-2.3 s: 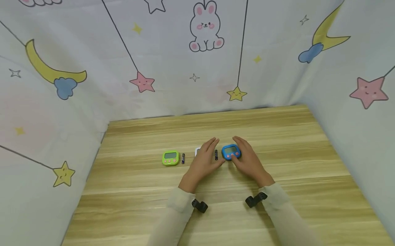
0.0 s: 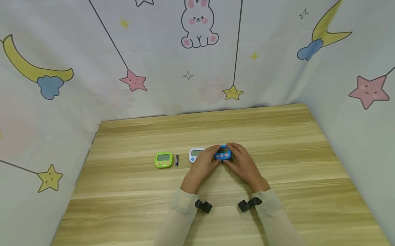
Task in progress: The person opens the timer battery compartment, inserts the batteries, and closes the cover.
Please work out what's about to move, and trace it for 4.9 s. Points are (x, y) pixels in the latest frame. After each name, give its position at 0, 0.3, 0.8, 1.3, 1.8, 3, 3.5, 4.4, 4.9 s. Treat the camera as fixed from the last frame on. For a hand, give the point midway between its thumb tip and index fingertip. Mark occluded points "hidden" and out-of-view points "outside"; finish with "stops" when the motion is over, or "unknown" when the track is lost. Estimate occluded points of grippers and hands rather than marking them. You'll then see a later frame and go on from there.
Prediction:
blue digital timer: (223, 153) (223, 151) (222, 149) (216, 149) (213, 150) (211, 146) (209, 147) (209, 148) (210, 144)
left hand: (217, 151) (217, 150) (215, 149) (210, 145) (209, 144) (207, 141) (205, 141) (205, 140) (202, 139)
right hand: (222, 152) (222, 151) (222, 149) (214, 148) (208, 150) (208, 148) (207, 148) (208, 149) (210, 146)

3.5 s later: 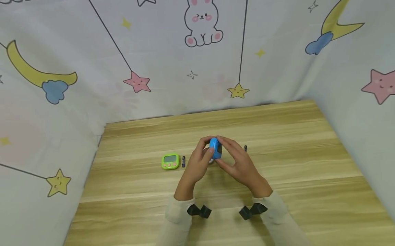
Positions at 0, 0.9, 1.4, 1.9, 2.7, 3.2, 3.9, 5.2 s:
blue digital timer: (215, 148) (216, 149) (216, 145) (216, 143) (222, 146) (221, 148) (222, 151) (224, 152)
left hand: (211, 142) (211, 141) (208, 140) (207, 138) (215, 140) (216, 142) (218, 144) (219, 144)
right hand: (213, 149) (215, 150) (216, 146) (219, 141) (225, 141) (225, 142) stops

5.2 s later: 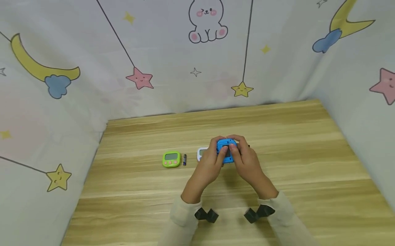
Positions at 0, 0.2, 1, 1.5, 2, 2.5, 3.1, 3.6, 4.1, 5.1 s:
blue digital timer: (226, 151) (227, 151) (225, 151) (219, 148) stops
blue battery cover: (235, 150) (233, 151) (234, 149) (237, 146) (232, 160) (231, 163) stops
small dark battery: hidden hidden hidden hidden (248, 147) (248, 147) (248, 148) (248, 148) (246, 147) (229, 150)
left hand: (222, 142) (221, 143) (221, 141) (215, 138) stops
right hand: (225, 142) (225, 142) (231, 143) (234, 140) (228, 154) (227, 155) (238, 147) (242, 147) (240, 146) (225, 151)

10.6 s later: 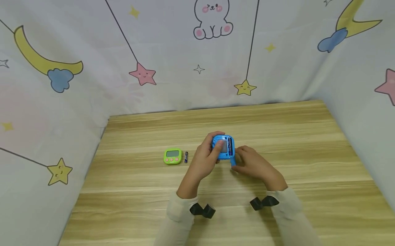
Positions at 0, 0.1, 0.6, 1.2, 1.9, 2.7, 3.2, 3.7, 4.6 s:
blue battery cover: (233, 162) (233, 162) (234, 161) (234, 160) (235, 153) (238, 142) (234, 144) stops
right hand: (227, 158) (228, 159) (229, 158) (228, 157) (230, 144) (235, 139) (231, 141) (230, 141) (228, 140)

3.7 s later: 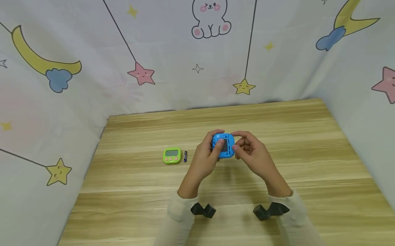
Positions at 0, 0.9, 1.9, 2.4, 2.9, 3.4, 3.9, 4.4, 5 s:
left hand: (220, 135) (218, 135) (219, 135) (220, 136) (220, 136) (219, 138) (220, 142) (218, 145) (218, 145)

